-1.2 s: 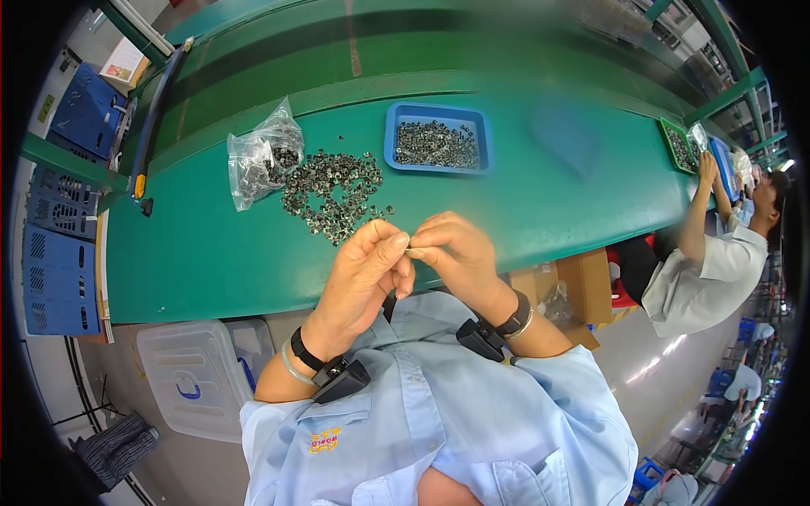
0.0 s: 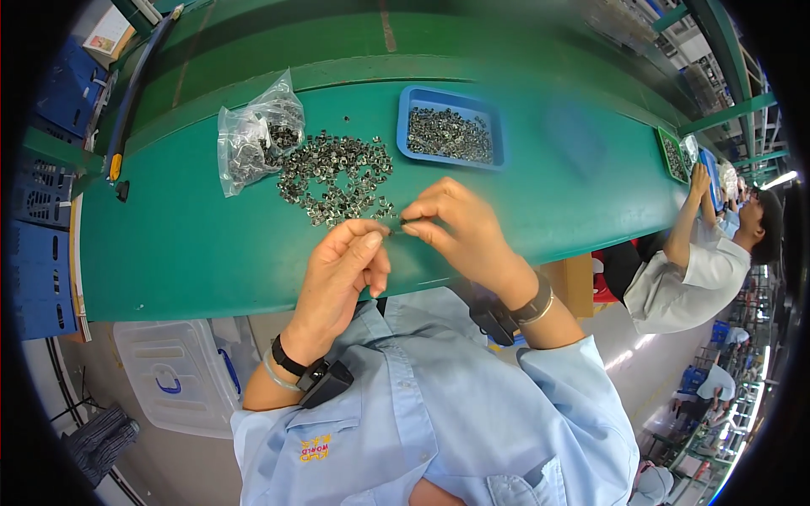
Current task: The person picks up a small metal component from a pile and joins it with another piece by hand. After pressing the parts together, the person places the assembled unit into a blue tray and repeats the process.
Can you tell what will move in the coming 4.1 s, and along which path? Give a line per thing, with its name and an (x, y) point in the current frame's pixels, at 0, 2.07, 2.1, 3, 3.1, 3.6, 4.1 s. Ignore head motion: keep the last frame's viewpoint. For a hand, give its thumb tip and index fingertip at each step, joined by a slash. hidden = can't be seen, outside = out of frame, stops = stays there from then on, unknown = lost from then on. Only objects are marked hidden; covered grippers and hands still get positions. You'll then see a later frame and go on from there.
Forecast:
small metal clip: (402, 223) (464, 258) (463, 258) (450, 277) (450, 276) (450, 265) hidden
left hand: (373, 234)/(383, 233) (451, 255)/(454, 260) (449, 254)/(451, 258) (437, 270)/(443, 276) (438, 268)/(443, 274) (432, 253)/(444, 264) (356, 239)/(369, 242)
right hand: (411, 227)/(412, 214) (463, 266)/(474, 258) (463, 264)/(473, 256) (451, 281)/(456, 274) (451, 280)/(457, 273) (456, 265)/(462, 256) (447, 195)/(443, 184)

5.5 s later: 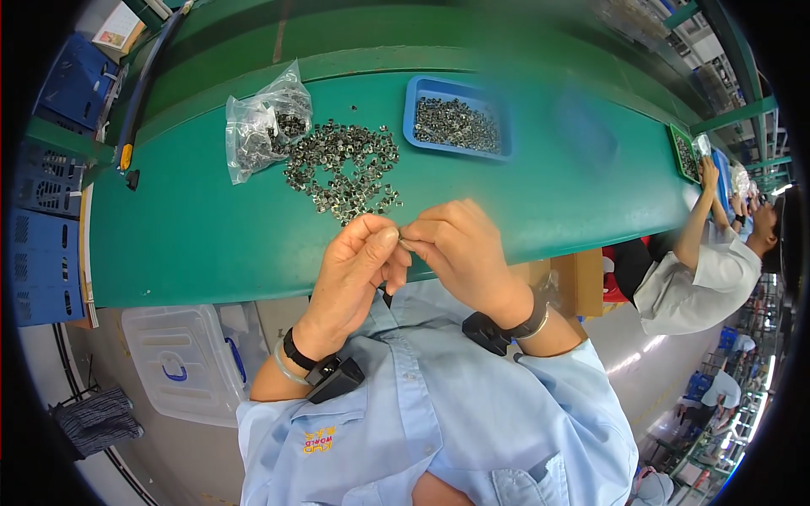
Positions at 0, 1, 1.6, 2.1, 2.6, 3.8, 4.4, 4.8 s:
small metal clip: hidden hidden hidden hidden hidden (388, 187) (398, 206) (389, 213)
thin metal pin tool: hidden (395, 233) (393, 230) (391, 227) hidden (361, 213) hidden hidden
left hand: (386, 228)/(397, 234) (384, 228)/(392, 236) (381, 234)/(390, 242) (379, 221)/(390, 234) (398, 226)/(407, 238) (346, 212)/(357, 213) (386, 202)/(396, 207) (375, 207)/(388, 213)
right hand: (410, 245)/(412, 235) (411, 245)/(414, 235) (405, 250)/(406, 241) (402, 241)/(408, 232) (415, 243)/(423, 233) (397, 192)/(397, 184) (407, 212)/(410, 199) (398, 220)/(400, 207)

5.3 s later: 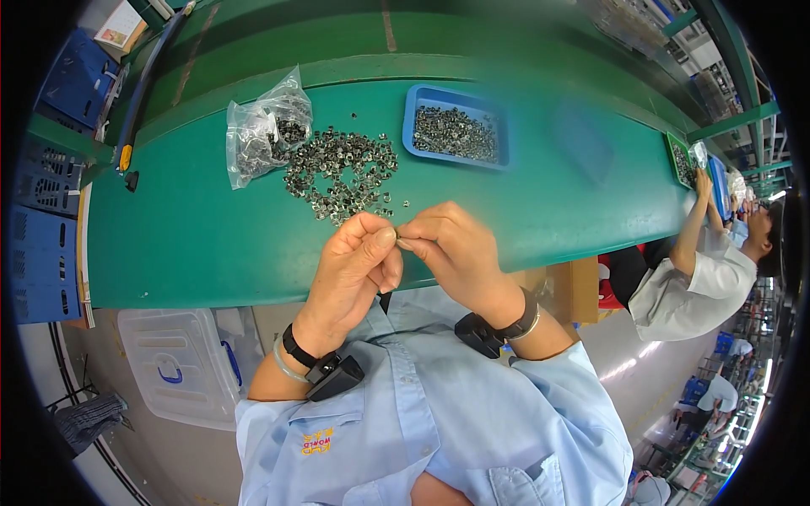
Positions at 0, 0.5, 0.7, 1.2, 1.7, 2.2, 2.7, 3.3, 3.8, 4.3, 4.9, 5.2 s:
small metal clip: (397, 235) (413, 238) (416, 238) (407, 255) (407, 245) (419, 244) hidden hidden hidden hidden hidden hidden
small metal clip: (405, 204) (405, 204) (405, 204) (405, 204) (405, 204) (405, 204) (405, 204) (395, 231) (403, 249) (413, 247) (409, 241) (411, 251)
thin metal pin tool: hidden hidden (408, 237) hidden hidden hidden (367, 226) hidden hidden hidden (409, 244) (409, 244)
left hand: (385, 229)/(391, 235) (400, 231)/(403, 241) (401, 233)/(406, 240) (387, 251)/(395, 251) (391, 238)/(397, 246) (401, 231)/(412, 242) (347, 221)/(361, 222) (375, 224)/(382, 227) (394, 244)/(399, 255) (409, 245)/(414, 254) (397, 241)/(406, 249) (398, 246)/(409, 252)
right hand: (403, 243)/(407, 233) (418, 246)/(422, 238) (420, 248)/(426, 239) (411, 261)/(415, 252) (409, 251)/(413, 244) (421, 247)/(426, 241) (448, 151)/(451, 142) (399, 235)/(401, 223) (412, 259)/(417, 250) (423, 260)/(432, 249) (417, 256)/(423, 243) (417, 263)/(423, 251)

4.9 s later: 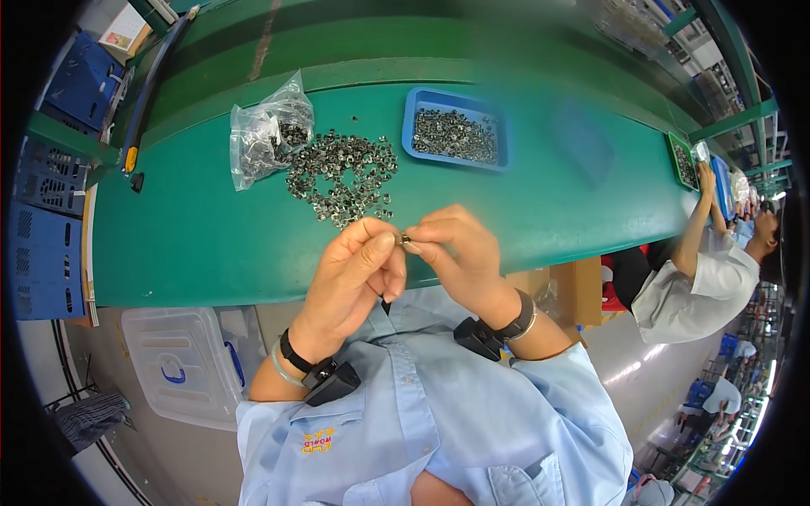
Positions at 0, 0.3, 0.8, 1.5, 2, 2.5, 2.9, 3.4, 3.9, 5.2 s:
small metal clip: hidden hidden hidden hidden (369, 189) (355, 206) (382, 227) (399, 241) (408, 238) (397, 248)
thin metal pin tool: (397, 237) (398, 237) (398, 238) (398, 239) (333, 212) (343, 209) hidden hidden hidden (390, 244)
left hand: (385, 234)/(395, 242) (386, 238)/(398, 244) (393, 239)/(395, 245) (383, 233)/(394, 238) (309, 210)/(324, 213) (331, 210)/(346, 216) (365, 220)/(379, 227) (387, 233)/(394, 238) (397, 233)/(399, 240) (378, 237)/(388, 246)
right hand: (407, 249)/(411, 236) (406, 255)/(411, 244) (407, 254)/(412, 246) (414, 234)/(420, 226) (389, 191)/(387, 178) (361, 214)/(361, 200) (392, 235)/(389, 221) (405, 249)/(407, 239) (412, 248)/(415, 239) (400, 255)/(404, 246)

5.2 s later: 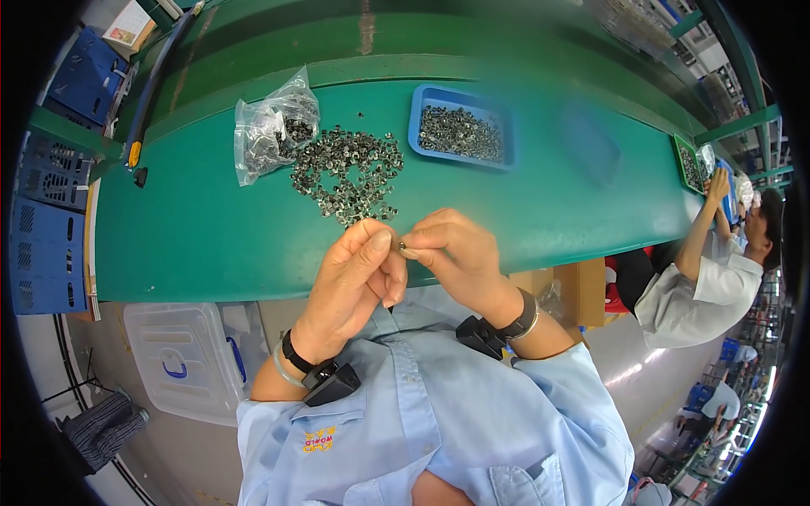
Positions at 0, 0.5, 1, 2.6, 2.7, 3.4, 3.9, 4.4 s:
small metal clip: hidden hidden (370, 198) (383, 225) (383, 225) (385, 223) (388, 225) (394, 224)
thin metal pin tool: (395, 242) (369, 229) (339, 213) hidden hidden hidden hidden hidden
left hand: (383, 234)/(393, 244) (352, 223)/(366, 228) (320, 212)/(333, 213) (368, 219)/(385, 227) (367, 218)/(384, 226) (371, 215)/(385, 223) (376, 219)/(387, 225) (383, 219)/(388, 227)
right hand: (405, 253)/(409, 243) (464, 161)/(469, 154) (383, 202)/(383, 194) (391, 235)/(389, 221) (391, 233)/(389, 220) (397, 230)/(396, 218) (398, 233)/(399, 223) (400, 235)/(403, 222)

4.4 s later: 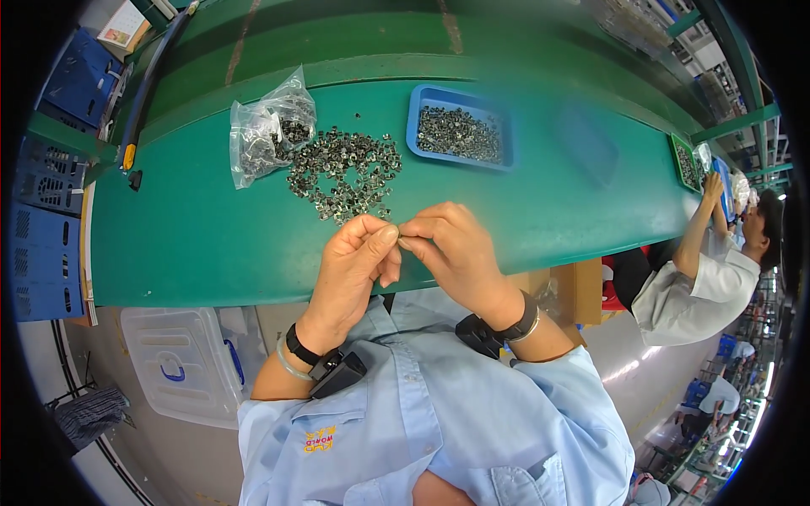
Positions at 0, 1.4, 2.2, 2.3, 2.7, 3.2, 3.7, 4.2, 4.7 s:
small metal clip: (399, 234) (395, 251) hidden hidden hidden hidden hidden hidden hidden
small metal clip: hidden hidden hidden hidden (365, 199) (380, 204) (383, 215) (384, 241) (403, 245)
thin metal pin tool: hidden (390, 246) (345, 228) (341, 225) (344, 221) hidden hidden hidden hidden
left hand: (388, 229)/(393, 237) (376, 237)/(383, 251) (318, 223)/(335, 226) (315, 221)/(330, 224) (325, 218)/(337, 221) (371, 205)/(380, 209) (371, 212)/(382, 216) (371, 236)/(378, 239) (391, 239)/(394, 247)
right hand: (405, 245)/(408, 232) (399, 256)/(402, 250) (451, 148)/(448, 139) (418, 178)/(412, 169) (378, 205)/(375, 198) (389, 208)/(387, 196) (391, 220)/(392, 207) (389, 249)/(392, 239) (411, 252)/(413, 245)

